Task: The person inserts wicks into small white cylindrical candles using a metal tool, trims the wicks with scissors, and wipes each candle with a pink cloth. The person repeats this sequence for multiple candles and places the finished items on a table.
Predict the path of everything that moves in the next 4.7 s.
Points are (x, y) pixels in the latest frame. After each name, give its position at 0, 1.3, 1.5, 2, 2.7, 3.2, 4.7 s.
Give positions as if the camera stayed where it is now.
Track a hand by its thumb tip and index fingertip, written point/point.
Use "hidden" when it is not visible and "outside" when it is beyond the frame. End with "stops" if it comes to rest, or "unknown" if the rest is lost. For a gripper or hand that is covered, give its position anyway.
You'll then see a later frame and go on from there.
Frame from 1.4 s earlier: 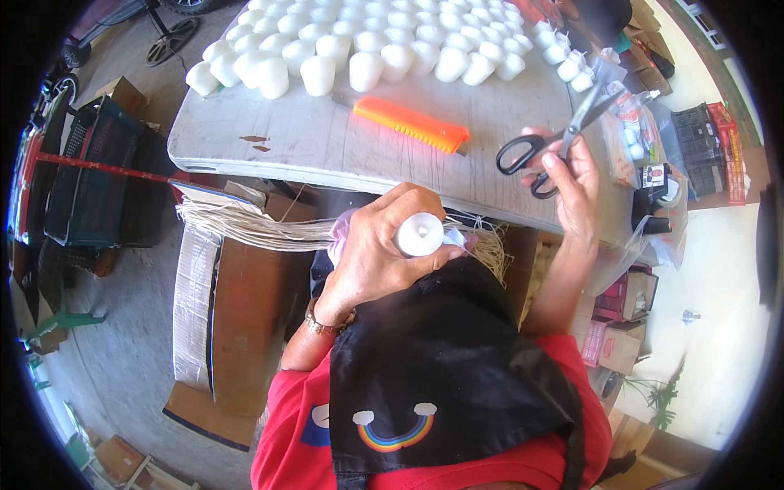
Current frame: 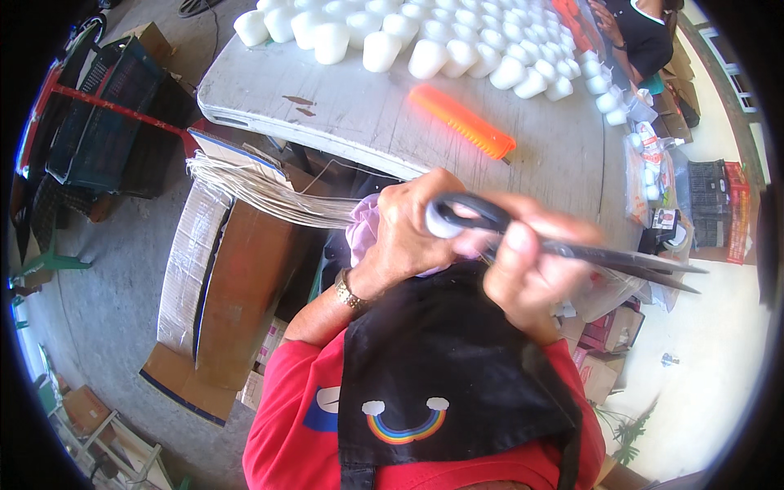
small white candle: (441, 220) (419, 205) (418, 208) (440, 234) (578, 288) (582, 300) (571, 310)
black-handled scissors: (545, 245) (574, 169) (582, 169) stops
orange utility knife: (461, 121) (461, 121) (461, 121) (474, 148) (583, 313) (579, 328) (584, 330)
left hand: (475, 216)/(457, 203) (399, 185)/(442, 190) (392, 184)/(441, 194) (438, 213)/(446, 219) (593, 269)/(584, 283) (601, 278)/(585, 298) (591, 300)/(575, 316)
right hand: (545, 229)/(568, 213) (591, 148)/(597, 153) (519, 129)/(522, 124) (452, 158)/(468, 112) (578, 319)/(588, 301) (572, 327)/(595, 308) (587, 330)/(590, 312)

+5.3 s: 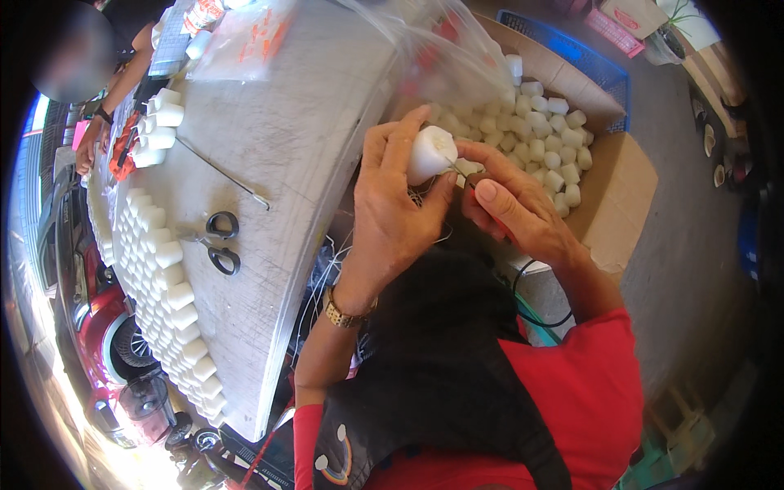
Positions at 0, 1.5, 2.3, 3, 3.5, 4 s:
small white candle: (430, 154) (372, 314) (350, 315) (330, 315) (348, 365) (309, 228)
orange utility knife: (478, 192) (376, 308) (351, 315) (330, 317) (336, 357) (354, 264)
small bunch of wick strings: hidden hidden (323, 342) (314, 352) (311, 360) (254, 405)
left hand: (439, 173)/(424, 113) (363, 372)/(365, 370) (334, 324)/(331, 325) (315, 326)/(311, 324) (314, 371)/(307, 365) (270, 449)/(271, 446)
right hand: (483, 180)/(452, 150) (388, 330)/(357, 304) (372, 324)/(335, 307) (355, 329)/(317, 308) (371, 371)/(336, 355) (358, 279)/(268, 189)

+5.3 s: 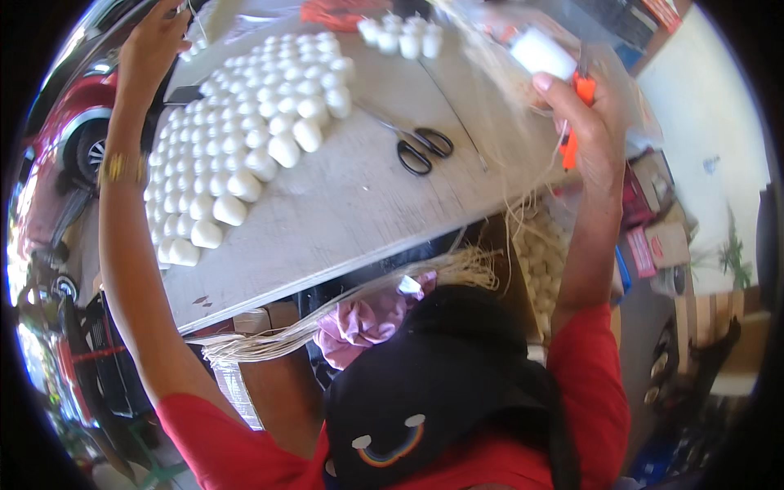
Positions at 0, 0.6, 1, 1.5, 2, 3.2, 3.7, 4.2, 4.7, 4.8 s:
small white candle: (543, 56) (453, 220) (461, 224) (531, 214) (545, 209) (556, 216) (559, 240) (560, 231) (559, 249) (559, 235)
orange utility knife: (577, 116) (494, 248) (512, 259) (563, 247) (567, 242) (579, 247) (579, 240) (580, 250) (575, 240) (574, 238)
left hand: (176, 21)/(181, 11) (465, 266)/(451, 206) (481, 244)/(460, 196) (531, 234)/(540, 202) (539, 210)/(555, 191) (561, 229)/(564, 217) (564, 252)/(567, 240) (563, 251)/(566, 242) (556, 263)/(560, 253) (562, 250)/(564, 236)
right hand: (545, 83)/(542, 81) (471, 238)/(442, 219) (510, 237)/(481, 216) (557, 242)/(560, 208) (561, 237)/(569, 204) (574, 242)/(583, 212) (574, 242)/(584, 215) (572, 247)/(584, 221) (579, 239)/(583, 220) (578, 241)/(584, 218)

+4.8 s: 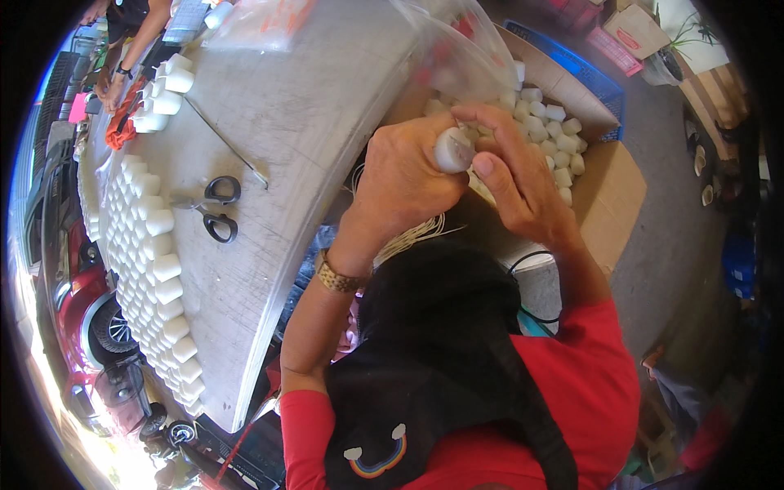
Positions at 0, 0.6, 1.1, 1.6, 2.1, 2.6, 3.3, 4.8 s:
small white candle: (453, 149) (458, 141) (473, 148) (464, 132) (410, 148) (244, 292) (199, 303) (205, 276)
orange utility knife: (466, 152) (479, 166) (474, 157) (469, 149) (509, 157) (492, 168) (470, 180) (361, 323)
left hand: (469, 169)/(460, 147) (455, 150)/(443, 131) (457, 138)/(454, 132) (452, 140)/(447, 128) (440, 170)/(423, 128) (263, 308)/(218, 273) (178, 333)/(167, 321) (205, 284)/(191, 284)
right hand: (475, 153)/(466, 109) (472, 162)/(467, 120) (482, 139)/(469, 117) (481, 137)/(466, 120) (500, 102)/(471, 108) (470, 115)/(451, 118) (437, 129)/(423, 135) (336, 313)/(327, 303)

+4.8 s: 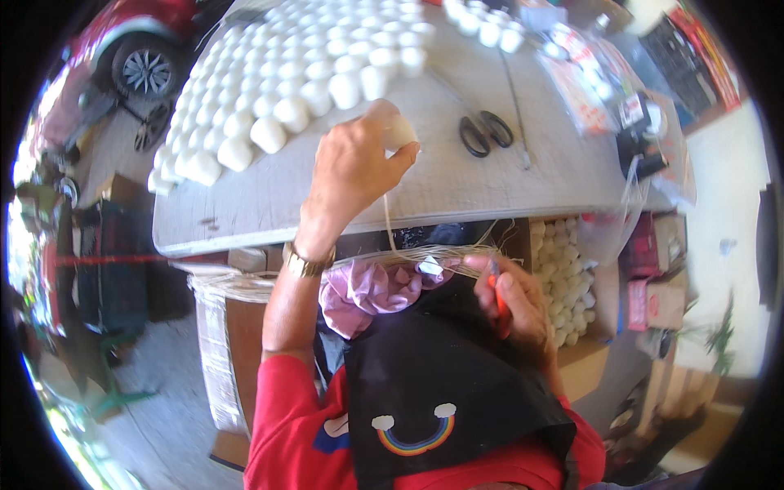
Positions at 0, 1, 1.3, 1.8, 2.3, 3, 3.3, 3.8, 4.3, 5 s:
small white candle: (399, 134) (562, 220) (563, 221) (576, 240) (577, 248) (590, 244) (594, 235) (583, 225) (576, 227) (571, 237)
orange utility knife: (499, 295) (627, 258) (626, 262) (644, 266) (648, 268) (648, 268) (648, 268) (638, 256) stops
left hand: (416, 140)/(397, 122) (584, 185)/(582, 214) (588, 191)/(584, 217) (602, 214)/(597, 229) (604, 227)/(598, 239) (611, 226)/(606, 238) (613, 229)/(608, 225) (604, 217)/(603, 208) (599, 198)/(593, 216) (594, 209)/(592, 228)
right hand: (504, 274)/(472, 261) (573, 253)/(598, 223) (573, 258)/(595, 226) (594, 260)/(610, 237) (609, 263)/(603, 247) (616, 258)/(620, 239) (609, 264)/(610, 238) (605, 259)/(611, 243) (584, 260)/(604, 230) (591, 259)/(599, 229)

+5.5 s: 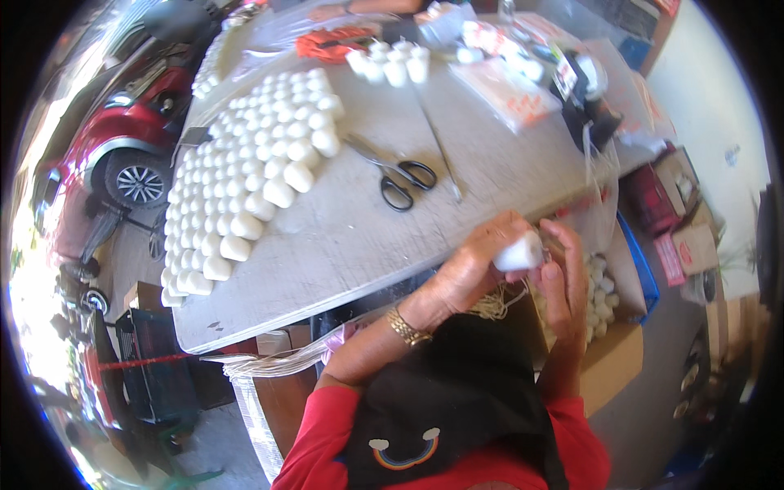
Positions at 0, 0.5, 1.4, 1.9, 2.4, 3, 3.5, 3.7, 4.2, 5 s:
small white candle: (519, 252) (407, 263) (319, 286) (316, 299) (307, 310) (327, 301) (289, 310) (282, 315) (357, 316) (355, 316)
black-handled scissors: (393, 173) (393, 173) (393, 173) (393, 178) (381, 166) (363, 225) (361, 273) (372, 288) (406, 290) (300, 386)
orange utility knife: (540, 224) (510, 190) (479, 166) stops
left hand: (516, 221)/(528, 239) (420, 282)/(417, 233) (342, 295)/(311, 260) (320, 306)/(321, 280) (294, 311)/(311, 300) (348, 303)/(335, 277) (313, 299)/(305, 289) (304, 303)/(296, 295) (380, 308)/(356, 298) (375, 309)/(355, 306)
right hand: (548, 259)/(545, 225) (501, 182)/(507, 158) (432, 167)/(430, 150) (404, 184)/(400, 172) (393, 189)/(390, 184) (387, 232)/(378, 210) (405, 277)/(380, 254) (406, 265)/(393, 259) (402, 285)/(392, 310) (311, 344)/(348, 352)

